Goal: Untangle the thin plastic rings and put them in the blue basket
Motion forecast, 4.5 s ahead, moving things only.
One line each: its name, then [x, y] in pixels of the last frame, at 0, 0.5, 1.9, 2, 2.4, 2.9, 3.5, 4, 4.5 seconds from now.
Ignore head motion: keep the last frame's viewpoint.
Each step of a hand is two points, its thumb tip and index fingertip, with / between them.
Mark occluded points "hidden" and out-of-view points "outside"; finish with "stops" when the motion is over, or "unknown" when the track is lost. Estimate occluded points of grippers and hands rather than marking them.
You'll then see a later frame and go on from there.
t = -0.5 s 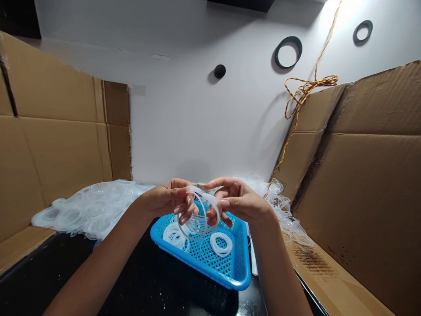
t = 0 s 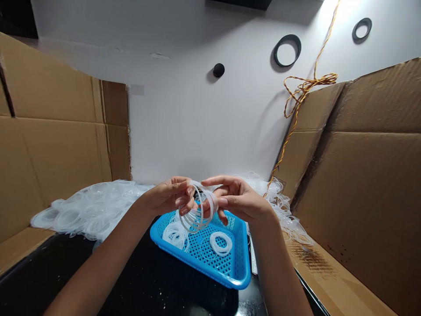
bunch of thin translucent plastic rings: [199, 206] [198, 202] [195, 196] [192, 208] [183, 221] hidden hidden hidden hidden
bunch of thin translucent plastic rings: [221, 243] [221, 243] [221, 243] [221, 243] [221, 243] [221, 243] [227, 243] [236, 230] [226, 203]
left hand: [193, 185]/[187, 198] [190, 181]/[188, 194] [197, 186]/[197, 196] [197, 196]/[195, 205] [190, 222]/[184, 226] [208, 224]/[213, 222] [219, 250]/[219, 251] [237, 223]/[234, 230] [225, 200]/[228, 200]
right hand: [219, 202]/[203, 184] [213, 199]/[199, 179] [206, 191]/[196, 179] [212, 187]/[204, 177] [223, 183]/[215, 175] [230, 185]/[221, 178] [243, 185]/[232, 178] [243, 186]/[231, 178] [225, 209]/[213, 187]

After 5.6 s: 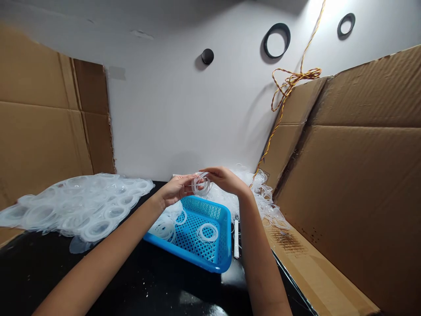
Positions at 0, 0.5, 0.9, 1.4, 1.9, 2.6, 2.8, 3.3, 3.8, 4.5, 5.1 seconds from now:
bunch of thin translucent plastic rings: [201, 184] [203, 185] [201, 183] [199, 181] [188, 180] [194, 187] [196, 185] [196, 185] [194, 196] [191, 194] [192, 202]
left hand: [196, 175]/[202, 177] [199, 179]/[201, 179] [195, 174]/[197, 174] [188, 171]/[191, 169] [188, 171]/[193, 169] [197, 185]/[209, 182] [196, 186]/[205, 188] [188, 183]/[187, 194] [189, 198]/[190, 210] [180, 200]/[188, 201] [190, 203]/[201, 200]
right hand: [206, 175]/[197, 174] [207, 175]/[198, 174] [205, 172]/[201, 174] [208, 171]/[206, 171] [207, 209]/[200, 205] [190, 189]/[178, 179] [194, 179]/[184, 176] [206, 176]/[190, 164] [203, 200]/[187, 181] [204, 183]/[192, 174] [205, 180]/[189, 169]

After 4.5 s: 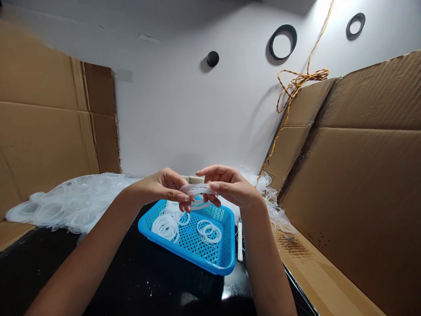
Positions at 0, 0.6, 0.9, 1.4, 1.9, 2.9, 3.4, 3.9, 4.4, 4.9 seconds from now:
bunch of thin translucent plastic rings: [197, 195] [199, 203] [205, 194] [205, 197] [203, 199] [203, 196] [204, 197] [202, 194] [207, 192] [203, 197]
left hand: [186, 200]/[193, 202] [196, 204]/[207, 201] [197, 204]/[202, 204] [197, 203]/[199, 210] [195, 208]/[198, 212] [195, 203]/[192, 208] [200, 208]/[196, 211] [199, 202]/[197, 204] [202, 197]/[202, 207] [202, 206]/[201, 207]
right hand: [209, 185]/[198, 175] [211, 181]/[195, 170] [216, 175]/[199, 165] [213, 182]/[201, 167] [212, 191]/[197, 172] [212, 179]/[195, 166] [212, 179]/[197, 170] [216, 183]/[201, 171] [222, 185]/[210, 169] [209, 189]/[196, 176]

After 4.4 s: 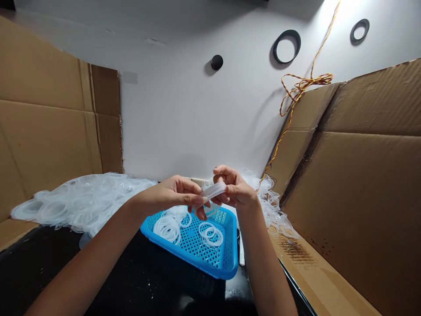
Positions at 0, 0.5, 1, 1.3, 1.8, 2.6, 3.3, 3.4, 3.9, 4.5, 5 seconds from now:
left hand: [207, 200]/[207, 210] [206, 209]/[205, 210] [204, 205]/[205, 210] [205, 201]/[205, 210] [201, 189]/[203, 208] [203, 199]/[199, 204] [206, 207]/[208, 214] [208, 212]/[210, 215] [202, 190]/[206, 196] [203, 207]/[208, 211] [205, 213]/[211, 215]
right hand: [226, 188]/[216, 173] [214, 193]/[201, 179] [220, 188]/[206, 174] [219, 186]/[206, 175] [219, 184]/[205, 174] [221, 183]/[208, 174] [219, 183]/[210, 175] [219, 182]/[211, 174] [219, 177]/[205, 168] [223, 179]/[209, 165] [216, 185]/[203, 173]

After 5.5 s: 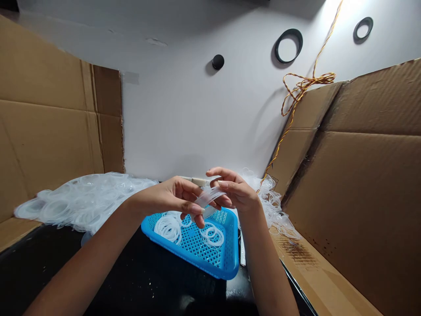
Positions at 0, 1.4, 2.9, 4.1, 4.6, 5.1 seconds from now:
bunch of thin translucent plastic rings: [210, 197] [211, 199] [206, 213] [212, 194] [208, 201] [208, 204]
left hand: [204, 212]/[215, 208] [203, 201]/[205, 205] [206, 210]/[208, 217] [206, 208]/[213, 213] [206, 211]/[212, 212] [209, 195]/[212, 206]
right hand: [219, 184]/[206, 174] [221, 192]/[204, 183] [212, 199]/[192, 182] [222, 186]/[209, 175] [217, 189]/[200, 177] [216, 188]/[199, 177]

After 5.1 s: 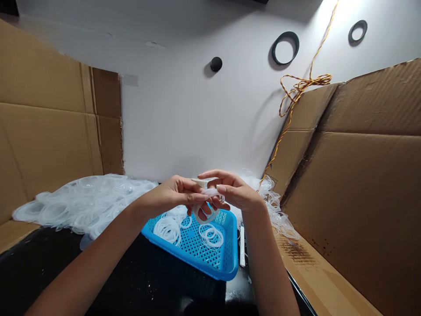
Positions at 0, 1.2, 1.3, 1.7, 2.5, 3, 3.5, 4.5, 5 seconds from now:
bunch of thin translucent plastic rings: [208, 205] [201, 203] [191, 210] [169, 228] hidden hidden hidden hidden hidden
bunch of thin translucent plastic rings: [211, 236] [211, 236] [211, 236] [211, 236] [222, 239] [223, 245] [225, 216] [214, 192] [215, 194]
left hand: [209, 196]/[212, 207] [198, 207]/[206, 203] [192, 206]/[193, 212] [178, 221]/[178, 224] [210, 254]/[215, 242] [207, 260]/[218, 250] [219, 210]/[218, 204] [208, 182]/[212, 186] [209, 187]/[212, 187]
right hand: [215, 188]/[198, 178] [205, 185]/[194, 178] [202, 186]/[192, 179] [208, 182]/[200, 175] [234, 182]/[222, 174] [238, 182]/[227, 174] [225, 195]/[216, 173] [213, 182]/[204, 177] [215, 182]/[206, 181]

